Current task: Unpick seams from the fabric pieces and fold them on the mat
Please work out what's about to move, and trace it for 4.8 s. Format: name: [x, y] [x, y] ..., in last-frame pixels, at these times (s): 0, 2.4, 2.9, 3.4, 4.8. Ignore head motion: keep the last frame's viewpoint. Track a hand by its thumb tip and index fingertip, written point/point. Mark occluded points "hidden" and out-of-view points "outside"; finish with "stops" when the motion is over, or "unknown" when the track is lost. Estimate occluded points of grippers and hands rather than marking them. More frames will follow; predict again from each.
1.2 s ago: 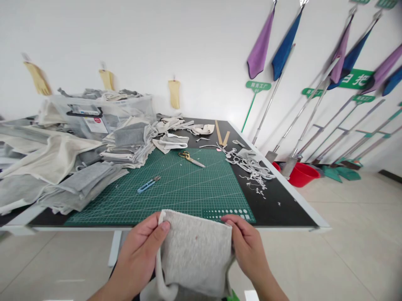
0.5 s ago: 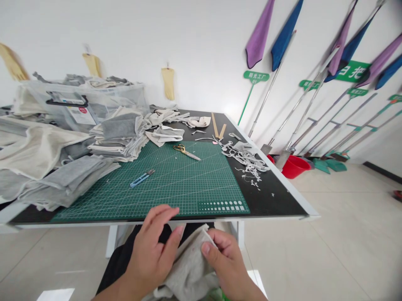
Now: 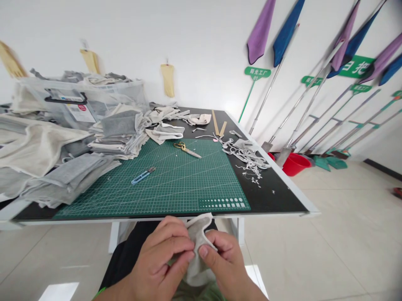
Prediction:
light gray fabric piece: [199, 255] hidden [180, 253] [179, 261] [165, 263]

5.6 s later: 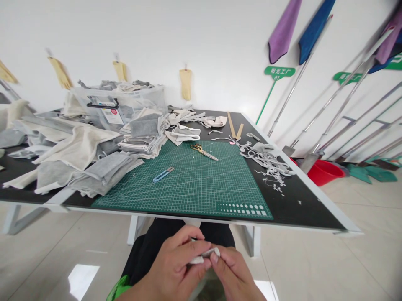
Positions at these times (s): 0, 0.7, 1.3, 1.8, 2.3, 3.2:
light gray fabric piece: [207, 272] [201, 282] [201, 287] [204, 289] [202, 278] [196, 283]
left hand: [202, 263]/[214, 249] [200, 258]/[198, 269] [204, 268]/[200, 280] [207, 270]/[204, 280] [201, 257]/[199, 266] [193, 252]/[195, 260]
right hand: [213, 255]/[200, 255] [207, 261]/[201, 263] [212, 258]/[204, 255] [216, 250]/[214, 267] [219, 253]/[216, 268] [237, 243]/[223, 251]

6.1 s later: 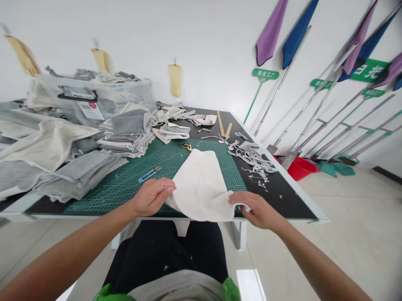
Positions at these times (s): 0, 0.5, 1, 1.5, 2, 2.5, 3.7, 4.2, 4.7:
light gray fabric piece: [201, 187] [201, 198] [207, 199] [210, 197] [208, 197] [208, 197] [207, 193] stops
left hand: [170, 190]/[175, 190] [170, 216]/[174, 215] [194, 219]/[197, 214] [189, 181]/[183, 178] [189, 170]/[187, 171] [190, 161]/[189, 163] [184, 147]/[183, 149] [185, 147]/[184, 149] [185, 142]/[183, 143]
right hand: [243, 208]/[231, 204] [237, 226]/[227, 221] [241, 207]/[233, 203] [241, 187]/[235, 186] [217, 173]/[222, 174] [221, 167]/[222, 168] [222, 156]/[222, 158] [221, 151]/[220, 152] [222, 144]/[220, 145]

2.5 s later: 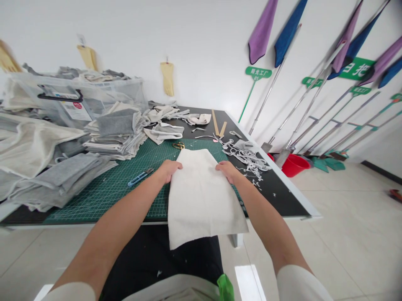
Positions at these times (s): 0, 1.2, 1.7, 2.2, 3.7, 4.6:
left hand: [182, 162]/[182, 164] [176, 147]/[176, 149] [177, 147]/[176, 149] [177, 142]/[176, 143] [173, 213]/[173, 214] [178, 217]/[184, 214]
right hand: [214, 167]/[215, 167] [216, 155]/[216, 157] [214, 150]/[214, 151] [215, 143]/[214, 144] [239, 199]/[240, 202] [228, 201]/[226, 196]

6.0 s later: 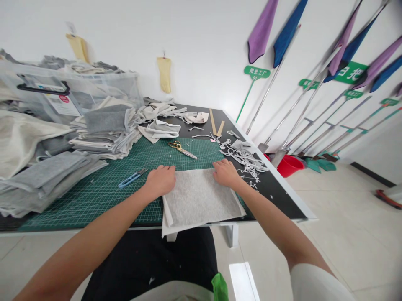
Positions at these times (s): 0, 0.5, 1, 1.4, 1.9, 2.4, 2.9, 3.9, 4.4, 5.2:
light gray fabric piece: [200, 197] [200, 197] [195, 193] [197, 189] [196, 189] [198, 189] [206, 188] [208, 195] [216, 172] [196, 184]
left hand: [175, 176]/[174, 171] [168, 176]/[168, 173] [167, 170]/[168, 169] [171, 165]/[174, 161] [170, 166]/[173, 162] [169, 165]/[172, 161] [172, 180]/[175, 172] [174, 192]/[181, 193] [176, 155]/[178, 153] [169, 199]/[172, 198]
right hand: [215, 171]/[215, 168] [215, 170]/[213, 167] [176, 253]/[178, 217] [169, 228]/[180, 197] [164, 221]/[177, 198] [175, 210]/[178, 189] [215, 207]/[205, 194] [235, 200]/[234, 199] [243, 153]/[241, 152] [229, 204]/[222, 202]

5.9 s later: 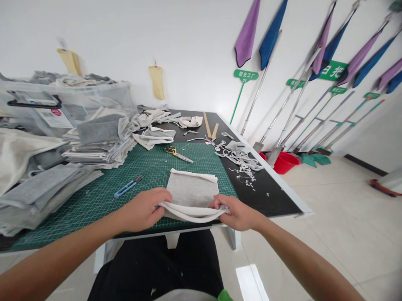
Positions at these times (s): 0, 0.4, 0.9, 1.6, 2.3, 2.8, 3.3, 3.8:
light gray fabric piece: [192, 194] [193, 188] [193, 185] [193, 174] stops
left hand: [162, 207]/[170, 206] [172, 178]/[176, 175] [178, 175]/[180, 171] [176, 161]/[174, 158] [177, 162]/[178, 161] [178, 161]/[177, 161] [182, 165]/[186, 157] [183, 163]/[181, 162]
right hand: [222, 217]/[218, 212] [218, 186]/[218, 183] [213, 178]/[211, 176] [214, 166]/[211, 164] [212, 166]/[214, 160] [207, 167]/[208, 167] [206, 165]/[204, 161] [207, 168]/[207, 164]

